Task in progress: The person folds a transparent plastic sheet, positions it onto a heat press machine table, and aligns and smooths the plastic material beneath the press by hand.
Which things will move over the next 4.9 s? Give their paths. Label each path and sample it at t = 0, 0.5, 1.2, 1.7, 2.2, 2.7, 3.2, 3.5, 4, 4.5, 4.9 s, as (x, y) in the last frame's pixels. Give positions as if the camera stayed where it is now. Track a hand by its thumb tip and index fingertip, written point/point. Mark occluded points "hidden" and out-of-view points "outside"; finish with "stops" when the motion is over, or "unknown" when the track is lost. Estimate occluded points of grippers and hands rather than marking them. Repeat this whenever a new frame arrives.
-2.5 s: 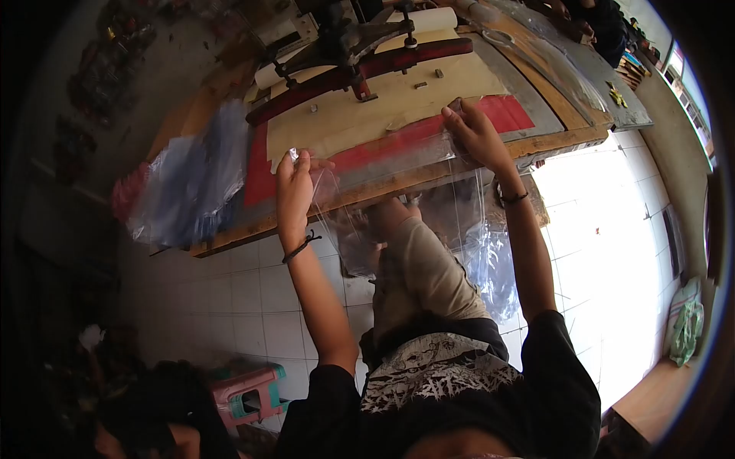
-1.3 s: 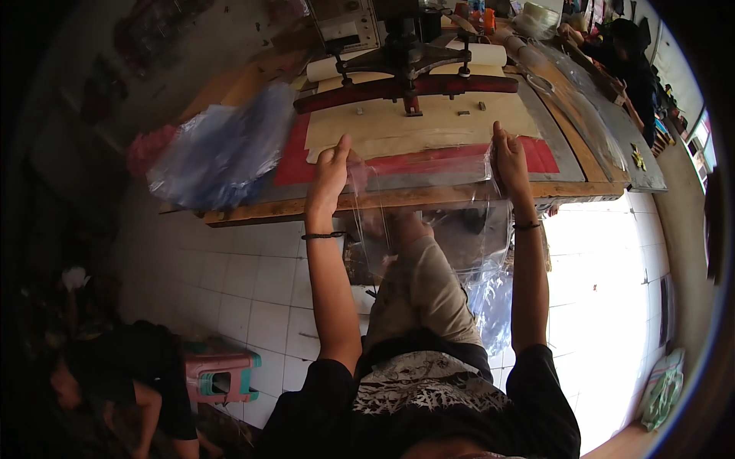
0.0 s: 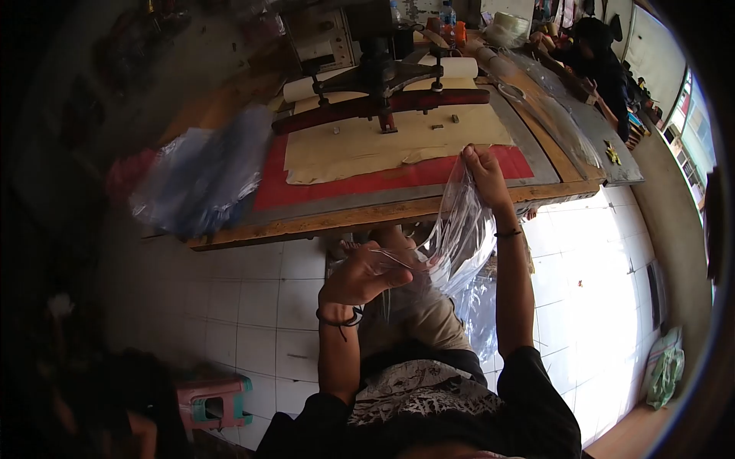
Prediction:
transparent folded plastic sheet: (448, 235) (411, 245) (494, 179) (480, 209) (478, 209) (469, 216) (458, 225) (449, 227) (447, 240) (457, 238) (476, 261)
left hand: (400, 279)/(410, 268) (305, 231)/(311, 232) (400, 201)/(415, 190) (396, 257)/(406, 241) (440, 280)/(446, 273) (458, 288)/(458, 282) (459, 302)/(461, 293) (456, 311)/(460, 304) (444, 326)/(447, 318) (406, 302)/(408, 302) (441, 317)/(443, 296)
right hand: (466, 147)/(464, 164) (549, 203)/(531, 135) (585, 257)/(592, 253) (562, 257)/(530, 239) (561, 283)/(537, 252) (471, 283)/(471, 272) (481, 283)/(468, 283) (499, 271)/(486, 273) (520, 264)/(508, 263) (527, 309)/(511, 296) (526, 311)/(523, 292)

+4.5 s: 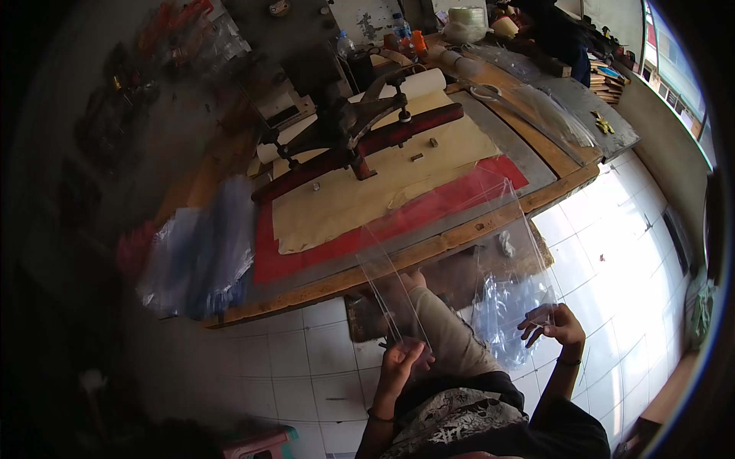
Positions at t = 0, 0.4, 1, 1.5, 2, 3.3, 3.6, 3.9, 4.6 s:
transparent folded plastic sheet: (459, 273) (485, 288) (507, 294) (525, 314) (524, 314) (543, 252) (535, 168) (515, 151) (489, 138)
left hand: (421, 347)/(423, 345) (459, 353)/(458, 331) (472, 361)/(475, 344) (465, 363)/(469, 336) (470, 374)/(471, 343) (491, 309)/(492, 264) (474, 207)/(464, 167) (459, 186)/(456, 165) (439, 169)/(434, 152)
right hand: (544, 330)/(527, 317) (545, 326)/(541, 303) (559, 332)/(557, 304) (563, 345)/(549, 326) (559, 352)/(551, 331) (580, 314)/(590, 288) (590, 229)/(596, 202) (580, 180)/(579, 155) (539, 122)/(530, 104)

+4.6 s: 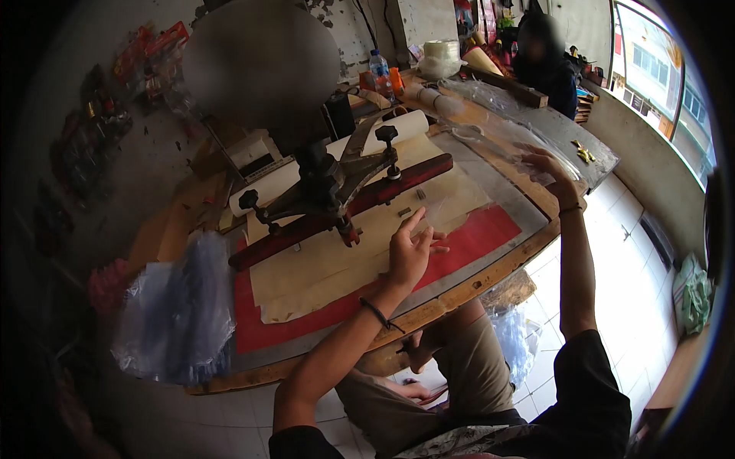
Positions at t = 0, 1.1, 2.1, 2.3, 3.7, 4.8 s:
transparent folded plastic sheet: (482, 189) (451, 190) (430, 203) (430, 205) (460, 198) hidden
clear plastic bag: hidden (193, 252) (194, 267) (199, 265) (509, 330) hidden
left hand: (433, 229)/(425, 209) (414, 229)/(397, 213) (222, 286)/(201, 265) (213, 285)/(195, 268) (449, 353)/(458, 357) unknown
right hand: (530, 167)/(520, 148) (491, 162)/(478, 149) (486, 164)/(473, 152) (487, 162)/(472, 152) (481, 168)/(470, 157) unknown

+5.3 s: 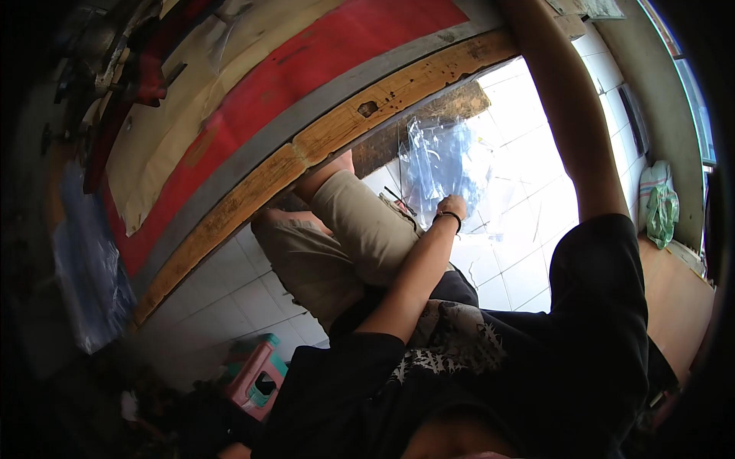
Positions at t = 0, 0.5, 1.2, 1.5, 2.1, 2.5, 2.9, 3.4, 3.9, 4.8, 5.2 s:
transparent folded plastic sheet: hidden hidden (289, 0) (271, 2) (252, 13) (259, 22) (252, 24) (242, 41) (231, 53) (215, 60) (216, 56)

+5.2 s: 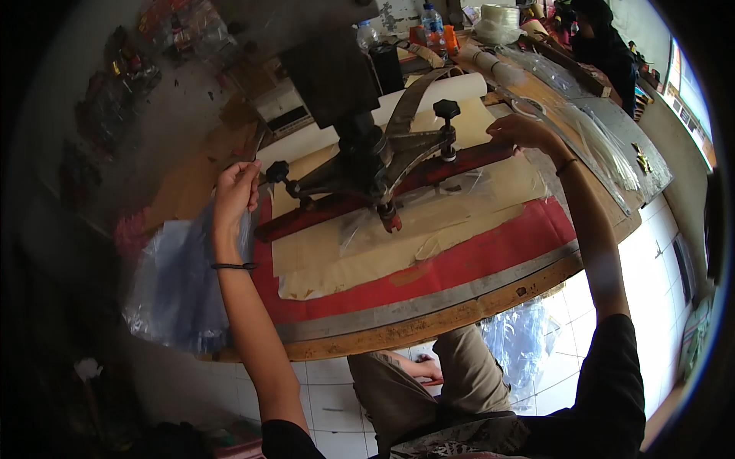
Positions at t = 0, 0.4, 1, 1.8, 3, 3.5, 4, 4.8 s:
transparent folded plastic sheet: (416, 207) (416, 207) (421, 207) (417, 209) (419, 206) (417, 204) (381, 229) (381, 229)
left hand: (261, 163)/(261, 177) (322, 164)/(317, 172) (336, 161)/(341, 158) (331, 157)/(328, 151) (328, 158)/(322, 165) (328, 149)/(326, 146) (286, 155)/(288, 154) (434, 400)/(435, 392)
right hand: (493, 130)/(487, 129) (456, 114)/(453, 111) (445, 131)/(438, 124) (453, 133)/(432, 107) (452, 135)/(442, 136) (449, 127)/(444, 126) (444, 124)/(438, 119) (530, 161)/(520, 146)

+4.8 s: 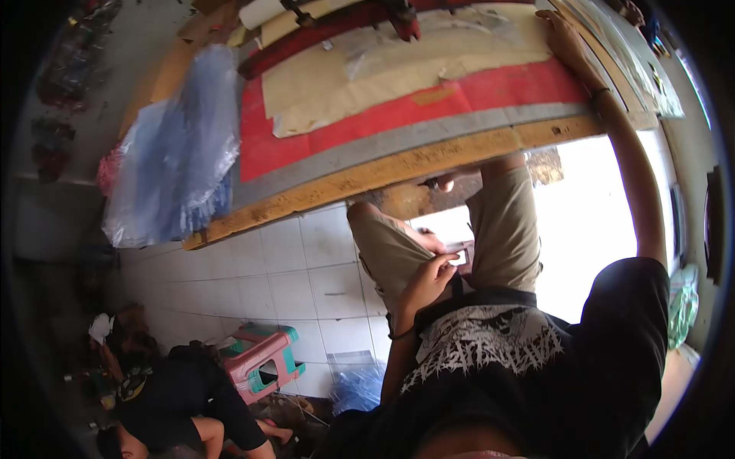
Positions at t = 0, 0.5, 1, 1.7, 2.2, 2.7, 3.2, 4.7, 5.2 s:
left hand: (454, 266)/(454, 257) (479, 222)/(478, 214) (530, 210)/(525, 174) (513, 189)/(514, 157) (529, 190)/(532, 163) (534, 182)/(533, 165) (515, 173)/(520, 159) (502, 164)/(517, 156) (500, 161)/(507, 152)
right hand: (550, 26)/(540, 11) (585, 79)/(585, 76) (582, 78)/(583, 78) (581, 79)/(583, 80) stops

